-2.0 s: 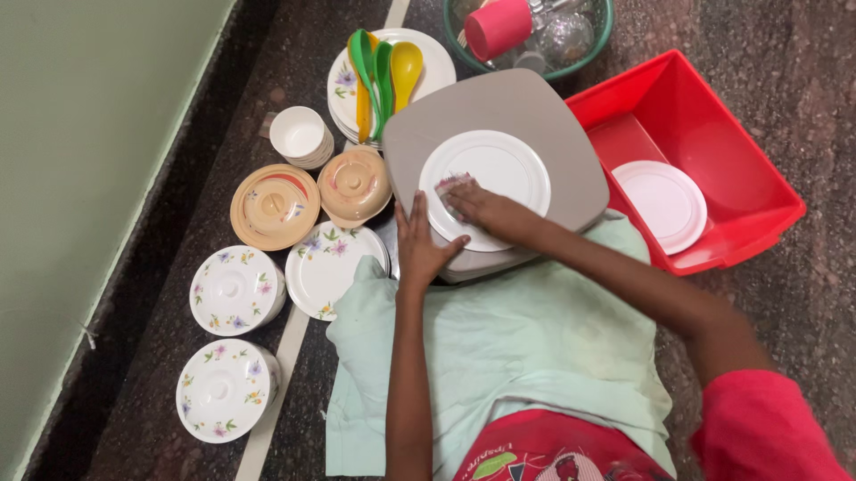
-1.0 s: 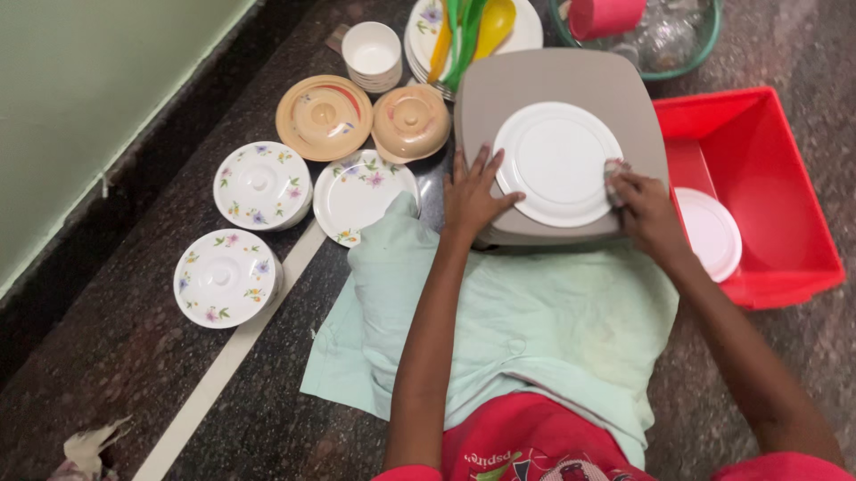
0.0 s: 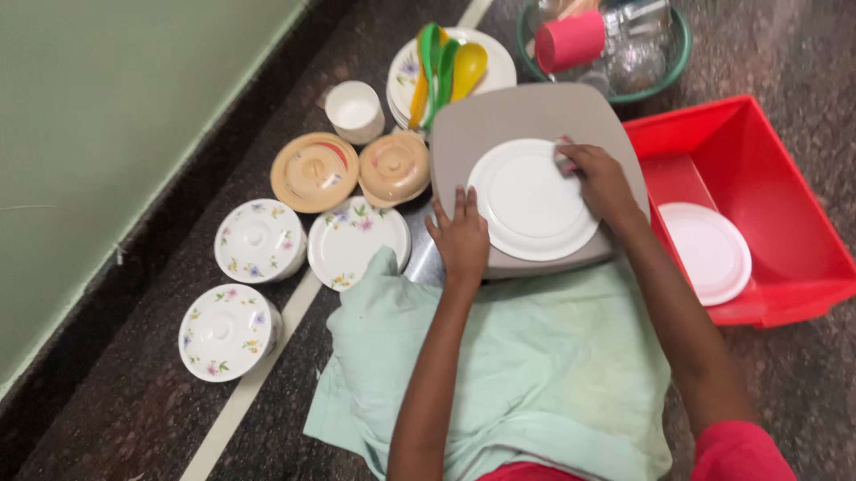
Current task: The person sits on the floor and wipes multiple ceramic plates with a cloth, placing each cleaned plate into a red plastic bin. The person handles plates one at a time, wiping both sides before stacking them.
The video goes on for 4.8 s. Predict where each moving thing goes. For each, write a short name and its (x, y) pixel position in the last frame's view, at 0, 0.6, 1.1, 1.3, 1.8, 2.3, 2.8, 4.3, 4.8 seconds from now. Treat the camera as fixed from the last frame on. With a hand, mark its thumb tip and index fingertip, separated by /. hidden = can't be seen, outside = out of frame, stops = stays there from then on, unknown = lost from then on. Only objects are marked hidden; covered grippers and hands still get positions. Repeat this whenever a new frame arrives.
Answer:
white floral plate: (534, 199) (543, 197) (549, 207) (546, 210) (552, 212) (547, 219) (383, 157) (523, 178) (513, 179)
small checked cloth: (564, 156) (503, 214) (580, 161) (612, 217) (502, 184) (763, 191) (530, 178) (704, 318) (620, 206)
left hand: (480, 216)/(469, 188) (482, 213)/(470, 186) (503, 222)/(489, 200) (501, 221)/(485, 201) (489, 228)/(486, 200) (526, 297)/(543, 252) (373, 236)/(372, 224) (548, 221)/(556, 208) (509, 222)/(461, 182)
right hand: (588, 177)/(563, 151) (517, 233)/(497, 213) (603, 180)/(580, 158) (618, 241)/(607, 211) (500, 200)/(498, 183) (777, 204)/(777, 191) (526, 196)/(515, 193) (709, 331)/(720, 302) (620, 218)/(629, 185)

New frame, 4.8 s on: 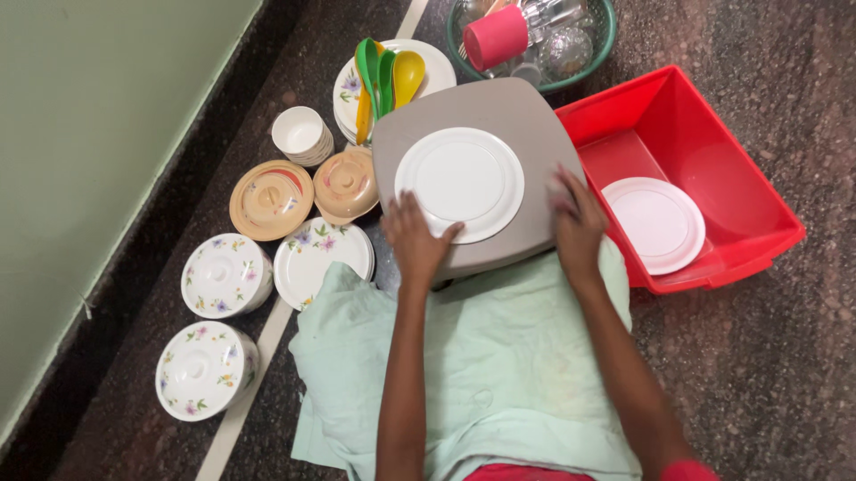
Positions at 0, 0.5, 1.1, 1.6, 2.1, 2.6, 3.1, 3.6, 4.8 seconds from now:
small checked cloth: (560, 195) (433, 153) (461, 214) (451, 192) (467, 168) (430, 166) (435, 187) (430, 184) (416, 205)
left hand: (463, 226)/(409, 195) (468, 243)/(418, 207) (467, 248)/(422, 209) (454, 246)/(410, 214) (452, 227)/(398, 200) (460, 241)/(409, 203) (456, 229)/(408, 200) (456, 237)/(406, 205) (431, 246)/(396, 218)
right hand: (564, 207)/(564, 174) (425, 177)/(423, 168) (488, 233)/(458, 225) (468, 212)/(448, 194) (463, 205)/(467, 182) (419, 208)/(423, 170) (437, 227)/(438, 198) (433, 214)/(420, 188) (423, 226)/(413, 209)

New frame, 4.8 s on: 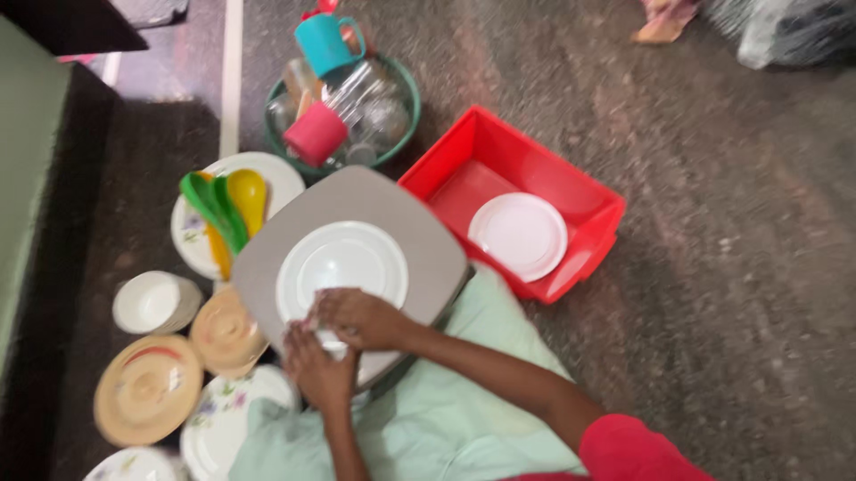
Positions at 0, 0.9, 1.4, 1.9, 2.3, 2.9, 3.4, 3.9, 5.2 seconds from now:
small checked cloth: (318, 314) (321, 306) (320, 308) (321, 306) (319, 307) (317, 305) (319, 307) (318, 306) (378, 243)
right hand: (334, 332)/(317, 319) (338, 324)/(321, 307) (336, 325)/(320, 307) (337, 324)/(320, 307) (336, 323)/(319, 306) (335, 324)/(320, 306) (337, 323)/(320, 306) (333, 325)/(318, 307) (387, 254)/(385, 243)

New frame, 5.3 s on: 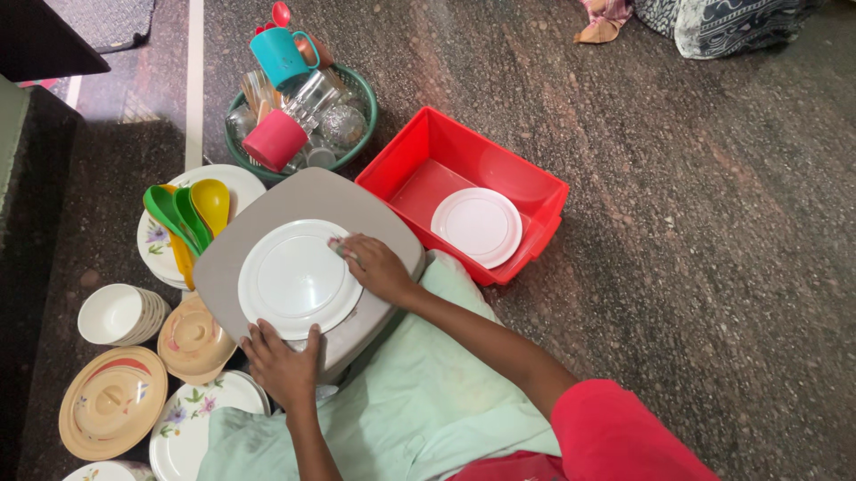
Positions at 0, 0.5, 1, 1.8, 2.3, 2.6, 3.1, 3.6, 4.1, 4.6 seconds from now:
white floral plate: (301, 279) (297, 274) (328, 264) (332, 260) (326, 255) (325, 250) (335, 292) (172, 452) (213, 428) (220, 425)
small checked cloth: (340, 247) (344, 268) (330, 295) (284, 234) (349, 230) (377, 233) (393, 225) (374, 242) (375, 251) (375, 256)
left hand: (316, 329)/(259, 322) (309, 321)/(254, 315) (339, 315)/(281, 313) (348, 311)/(286, 306) (342, 304)/(283, 301) (344, 300)/(310, 277) (329, 368)/(304, 353) outside outside (184, 479)/outside
right hand: (350, 261)/(347, 245) (353, 292)/(351, 258) (354, 303)/(333, 281) (306, 229)/(283, 227) (371, 238)/(356, 225) (399, 234)/(390, 223) (406, 234)/(400, 219) (396, 251)/(382, 237) (398, 258)/(382, 241) (401, 267)/(385, 249)

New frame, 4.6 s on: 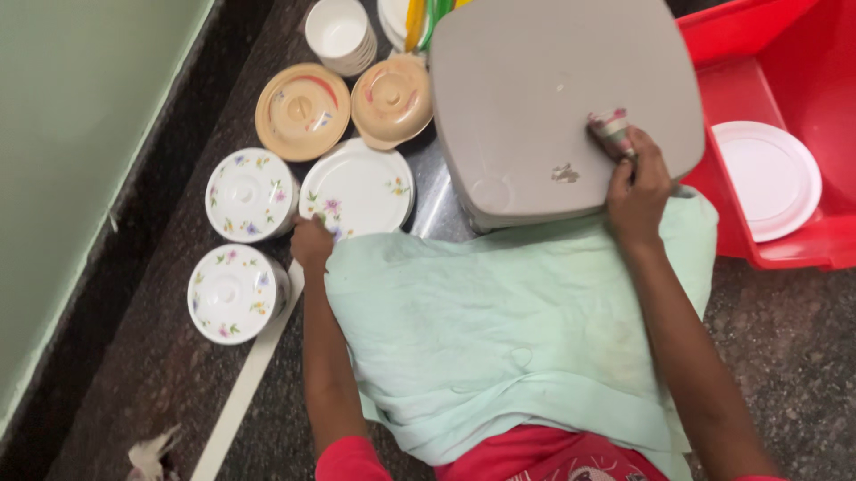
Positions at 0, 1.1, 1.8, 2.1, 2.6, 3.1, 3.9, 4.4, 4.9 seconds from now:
white floral plate: (354, 195) (392, 195) stops
white floral plate: (762, 180) (762, 180) (767, 185) (764, 187) (774, 160) (745, 72) (574, 151) (564, 122) (564, 122)
small checked cloth: (611, 134) (532, 183) (569, 171) (560, 168) (558, 171) (512, 165) (443, 213) (461, 181) (441, 171)
gray plastic stool: (566, 100) (566, 100) (566, 100) (566, 100) (566, 100) (566, 100) (566, 100) (566, 100) (549, 114)
left hand: (318, 216)/(301, 226) (541, 175)/(523, 148) (559, 157)/(546, 139) (552, 154)/(536, 141) (548, 157)/(534, 145) (484, 158)/(480, 137) (428, 208)/(446, 193) (446, 208)/(447, 208) (435, 191)/(428, 183)
right hand: (629, 164)/(631, 133) (550, 181)/(545, 170) (768, 192)/(843, 158) (769, 198)/(847, 158) (807, 165)/(822, 153) (714, 181)/(710, 166) (602, 227)/(591, 205) (666, 135)/(701, 116) (635, 149)/(673, 119)

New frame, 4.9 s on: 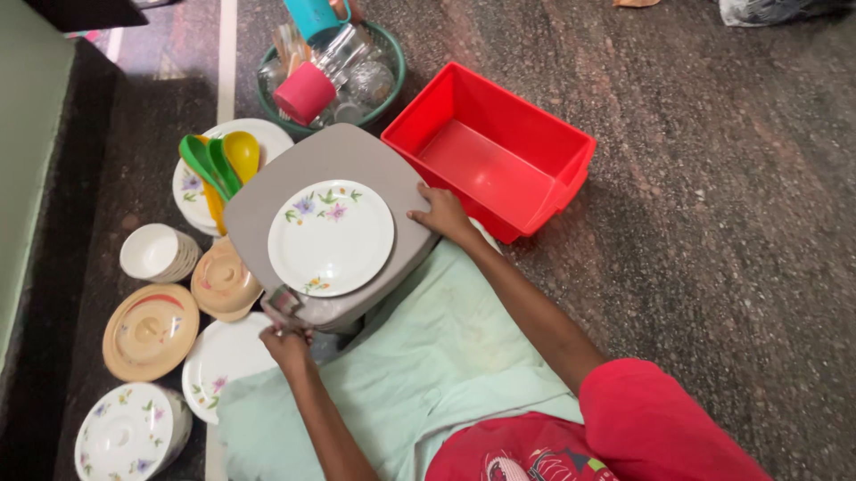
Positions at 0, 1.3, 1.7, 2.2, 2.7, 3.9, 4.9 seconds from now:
white floral plate: (332, 238) (346, 250) (357, 247) (357, 247) (357, 247) (336, 222) (352, 231)
small checked cloth: (282, 309) (326, 321) (339, 315) (353, 287) (350, 218) (339, 182) (380, 213)
left hand: (286, 328)/(277, 325) (301, 329)/(302, 314) (331, 301)/(305, 286) (351, 291)/(329, 273) (286, 302)/(279, 304) (309, 264)/(296, 254) (328, 256)/(324, 252)
right hand: (409, 216)/(422, 183) (393, 261)/(390, 242) (350, 317)/(336, 299) (365, 281)/(365, 274) (372, 245)/(363, 223) (360, 194)/(337, 176) (398, 214)/(373, 206)

